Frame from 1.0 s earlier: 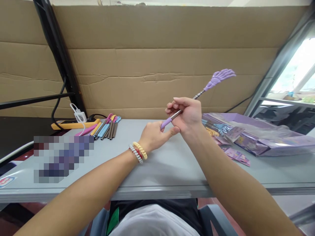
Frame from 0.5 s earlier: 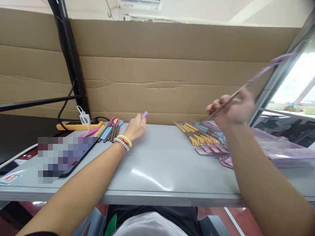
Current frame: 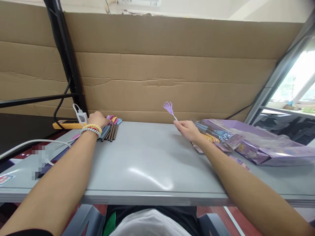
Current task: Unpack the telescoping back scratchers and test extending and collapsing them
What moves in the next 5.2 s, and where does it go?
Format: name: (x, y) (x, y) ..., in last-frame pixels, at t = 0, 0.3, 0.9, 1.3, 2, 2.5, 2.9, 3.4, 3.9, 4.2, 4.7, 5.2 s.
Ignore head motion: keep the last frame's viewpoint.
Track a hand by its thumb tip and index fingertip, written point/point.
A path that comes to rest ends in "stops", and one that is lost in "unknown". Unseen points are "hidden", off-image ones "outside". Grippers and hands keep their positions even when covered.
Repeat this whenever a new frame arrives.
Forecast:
purple claw back scratcher with metal shaft: (179, 123) (174, 126) (165, 134) (164, 136) (165, 140) (164, 142) (164, 142) (165, 143) (165, 144) (164, 144) (164, 143) (168, 135)
purple handle grip: (126, 119) (118, 122) (104, 127) stops
left hand: (111, 122)/(104, 121) (113, 117)/(106, 121) (152, 130)/(153, 124) (153, 132)/(152, 134) (152, 133)/(153, 133) (152, 136)/(153, 138) (149, 137)/(153, 138) (148, 135)/(152, 137) (147, 136)/(152, 136) (148, 136)/(153, 137) (148, 134)/(152, 135) (153, 119)/(157, 122)
right hand: (174, 121)/(183, 129) (170, 126)/(180, 132) (164, 136)/(172, 141) (164, 137)/(170, 143) (164, 144)/(169, 148) (164, 145)/(169, 148) (164, 144)/(169, 148) (163, 146)/(167, 149) (162, 147)/(166, 149) (163, 147)/(167, 149) (162, 147)/(166, 149) (163, 135)/(163, 136)

